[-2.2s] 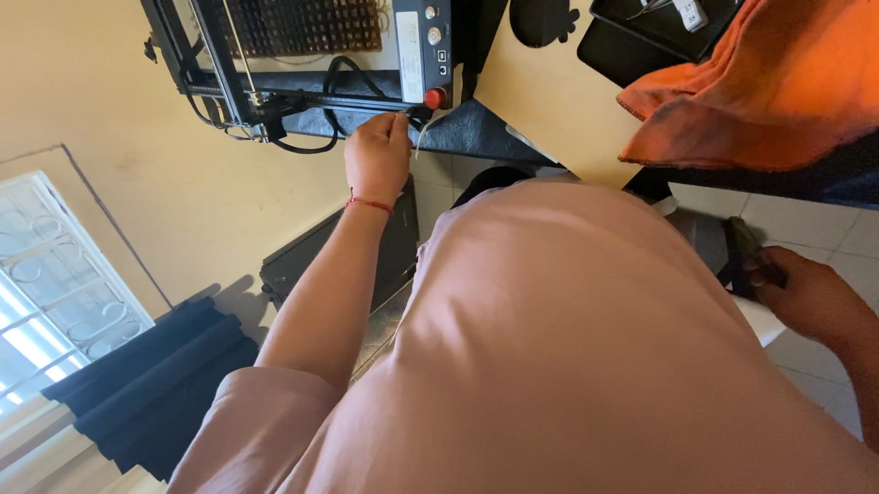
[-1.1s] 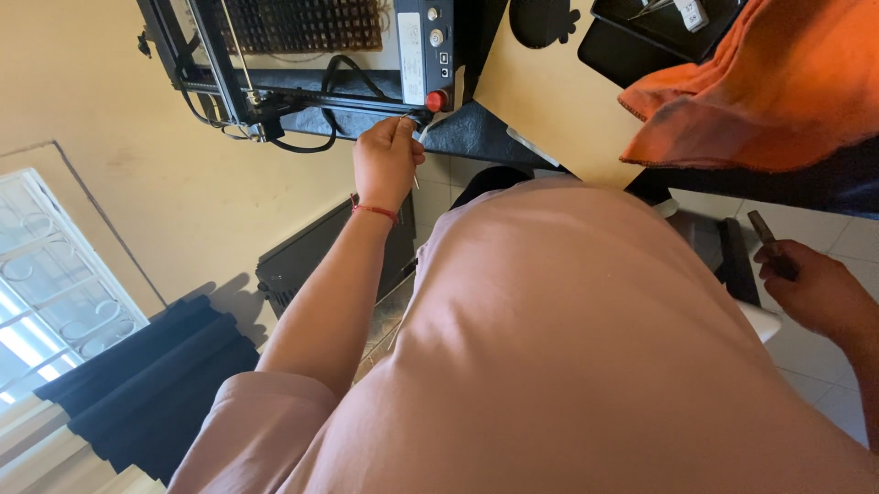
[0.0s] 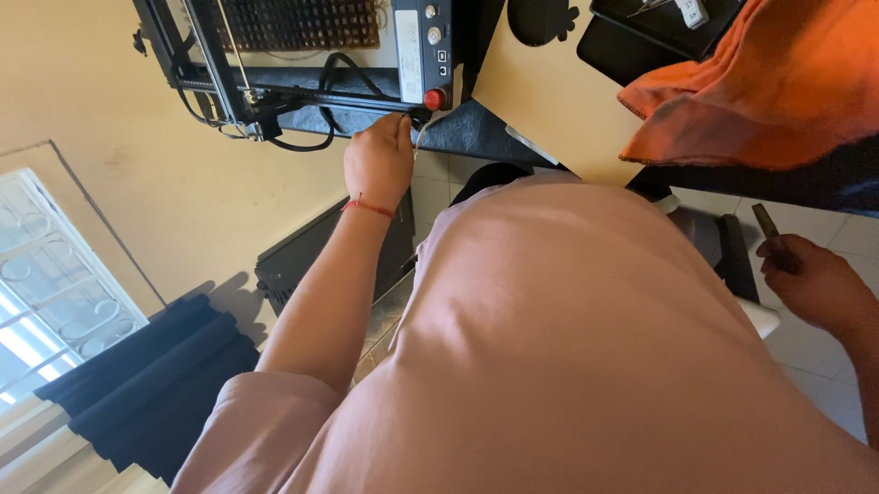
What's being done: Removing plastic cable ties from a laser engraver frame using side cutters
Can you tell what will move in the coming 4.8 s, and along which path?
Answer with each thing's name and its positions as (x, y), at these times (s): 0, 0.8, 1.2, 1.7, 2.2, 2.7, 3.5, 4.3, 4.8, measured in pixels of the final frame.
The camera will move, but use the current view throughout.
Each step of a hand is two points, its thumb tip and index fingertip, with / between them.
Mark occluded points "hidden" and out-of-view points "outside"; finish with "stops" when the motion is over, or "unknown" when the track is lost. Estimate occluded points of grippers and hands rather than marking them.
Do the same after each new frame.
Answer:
black-handled pliers: (773, 239) (763, 243) (731, 280) (609, 294) (552, 309) (581, 304) (647, 292) (657, 238) (665, 231)
small metal hex key: hidden hidden (401, 133) hidden hidden hidden hidden (271, 167) (321, 137)
left hand: (403, 122)/(400, 147) (404, 128)/(400, 122) (395, 158)/(399, 93) (356, 121)/(394, 100) (369, 97)/(379, 95) (372, 92)/(378, 89) (367, 125)/(379, 123) (284, 154)/(274, 159) (327, 136)/(270, 108)
right hand: (768, 269)/(764, 255) (756, 273)/(753, 261) (718, 301)/(722, 287) (592, 313)/(590, 308) (532, 323)/(532, 319) (509, 320)/(510, 317) (629, 315)/(629, 307) (659, 282)/(655, 277) (674, 267)/(655, 255)

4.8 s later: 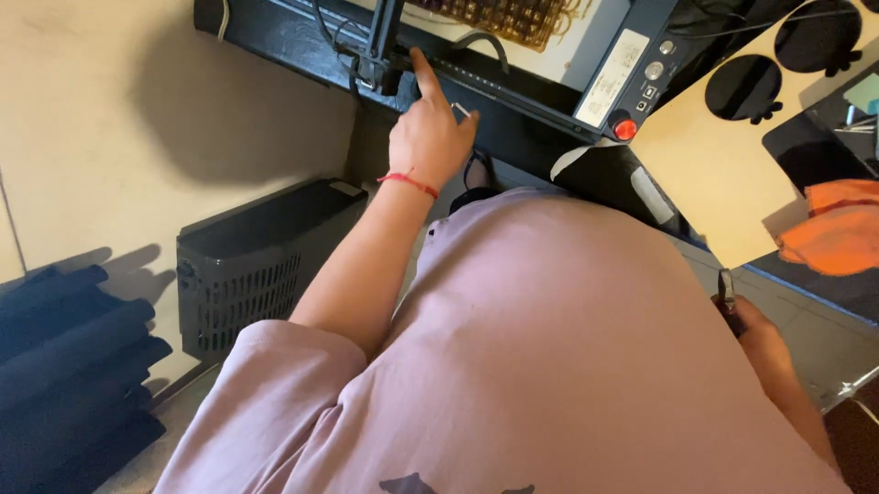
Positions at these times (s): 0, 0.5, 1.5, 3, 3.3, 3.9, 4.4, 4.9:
black-handled pliers: (727, 299) (763, 208) (433, 15) (440, 20) (441, 19) (420, 14) (428, 48) (532, 34)
small metal hex key: (461, 110) (382, 126) (300, 43) (325, 49) (324, 46) (329, 44) outside (242, 78)
laser engraver gantry rail: (386, 30) (386, 30) outside outside outside outside outside outside
left hand: (472, 112)/(410, 50) (396, 114)/(407, 104) (316, 31)/(336, 15) (330, 48)/(377, 25) (330, 44)/(376, 21) (323, 40)/(369, 23) (246, 17)/outside (232, 76)/(253, 82)
right hand: (733, 332)/(712, 318) (739, 223)/(734, 202) (432, 31)/(427, 30) (432, 43)/(433, 36) (431, 47)/(432, 40) (413, 27)/(416, 26) (427, 46)/(425, 36) (517, 66)/(519, 24)

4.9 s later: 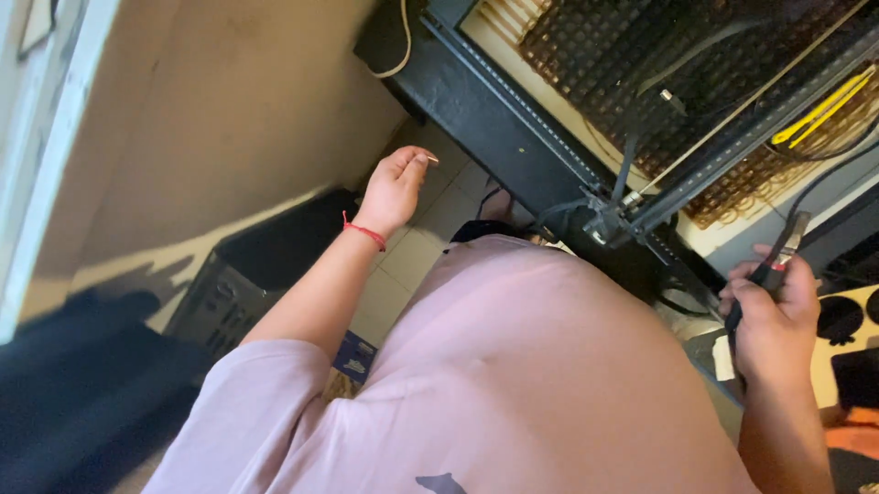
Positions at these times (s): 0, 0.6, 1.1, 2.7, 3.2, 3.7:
black-handled pliers: (769, 272) (732, 373) (687, 369) (602, 68) (589, 44) (595, 11)
small metal hex key: (430, 159) (427, 88) (424, 20) (182, 122) hidden hidden
laser engraver gantry rail: (755, 130) (755, 130) (755, 130) (543, 35) outside outside
left hand: (422, 156)/(437, 165) (425, 69)/(431, 55) (427, 39)/(437, 22) (173, 78)/(201, 68) unknown
right hand: (740, 286)/(754, 253) (705, 391)/(707, 371) (654, 374)/(671, 366) (590, 116)/(582, 71) (580, 102)/(567, 56) (591, 70)/(577, 24)

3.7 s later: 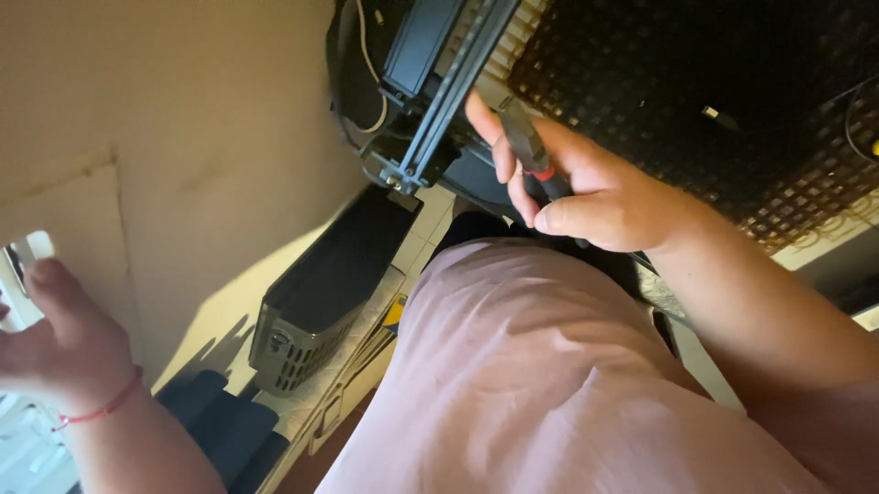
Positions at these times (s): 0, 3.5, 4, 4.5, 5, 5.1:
black-handled pliers: (536, 158) (644, 63) (648, 66) (651, 70) (655, 73) (647, 73)
small metal hex key: hidden hidden (435, 111) (435, 105) (418, 143) (415, 146)
laser engraver gantry rail: (460, 85) (370, 22) (538, 46) (526, 28) (483, 23) (472, 30)
right hand: (542, 222)/(511, 188) (624, 112)/(610, 72) (643, 187)/(631, 159) (637, 178)/(640, 164) (630, 128)/(617, 96) (628, 127)/(612, 98)

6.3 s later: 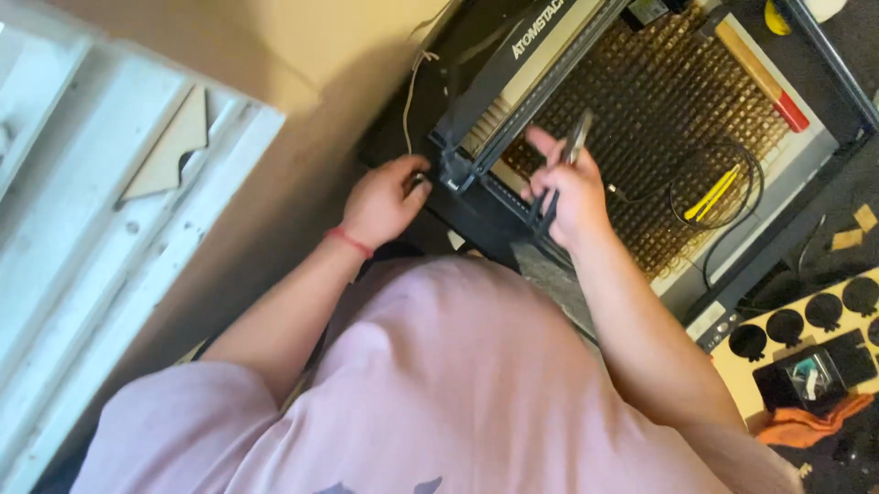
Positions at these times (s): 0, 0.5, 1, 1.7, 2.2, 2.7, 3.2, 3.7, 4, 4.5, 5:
black-handled pliers: (563, 167) (568, 182) (601, 226) (636, 261) (550, 332) (602, 350) (665, 386) (659, 376) (655, 371) stops
small metal hex key: (416, 178) (465, 229) (472, 223) (437, 176) (431, 165) (424, 154) hidden hidden hidden hidden hidden
laser engraver gantry rail: (543, 89) (567, 130) (607, 190) (631, 201) stops
left hand: (428, 191)/(430, 173) (463, 234)/(469, 196) (465, 233)/(478, 228) (439, 180)/(440, 192) (241, 200)/(275, 212) (425, 159)/(426, 157) (438, 147)/(445, 140) (442, 150)/(447, 145) (439, 151)/(442, 139) (446, 158)/(448, 142) (437, 148)/(441, 141)
right hand: (540, 178)/(549, 169) (564, 160)/(568, 163) (588, 192)/(600, 200) (625, 240)/(624, 240) (512, 338)/(539, 345) (566, 345)/(588, 355) (635, 376)/(649, 394) (633, 370)/(653, 392) (632, 368)/(652, 389) (638, 368)/(662, 392) (635, 365)/(651, 386)

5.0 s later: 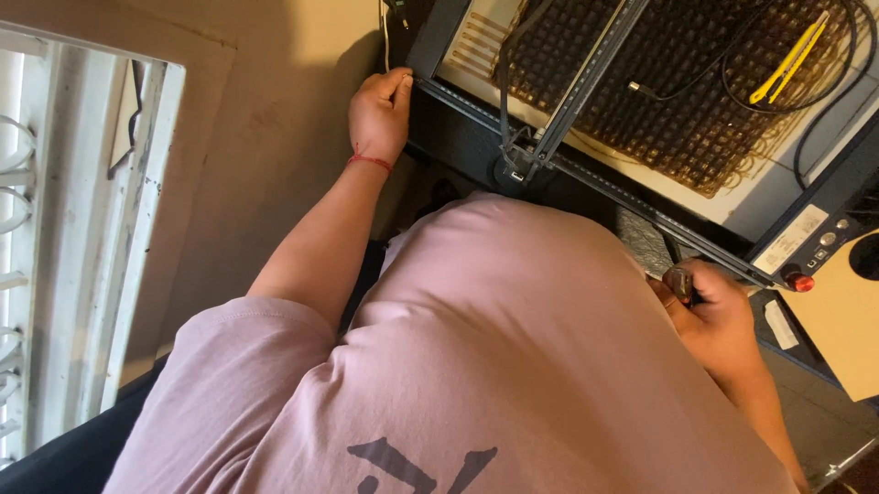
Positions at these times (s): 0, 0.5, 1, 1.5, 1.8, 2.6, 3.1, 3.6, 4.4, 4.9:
black-handled pliers: (680, 284) (680, 286) (672, 285) (655, 289) (651, 296) (613, 329) (614, 329) (829, 309) hidden hidden
small metal hex key: hidden hidden hidden hidden hidden hidden (588, 317) (827, 307) hidden hidden
left hand: (407, 81)/(412, 74) (409, 84)/(415, 76) (413, 85)/(419, 75) (421, 82)/(412, 87) (419, 82)/(405, 92) (406, 63)/(410, 58) (585, 304)/(593, 304) (818, 300)/(842, 282) (663, 242)/(648, 230) (535, 187)/(518, 192)
right hand: (656, 282)/(677, 304) (655, 282)/(677, 306) (646, 283)/(670, 303) (633, 287)/(658, 311) (629, 295)/(655, 321) (593, 326)/(606, 341) (578, 316)/(582, 298) (798, 311)/(804, 314) outside unknown

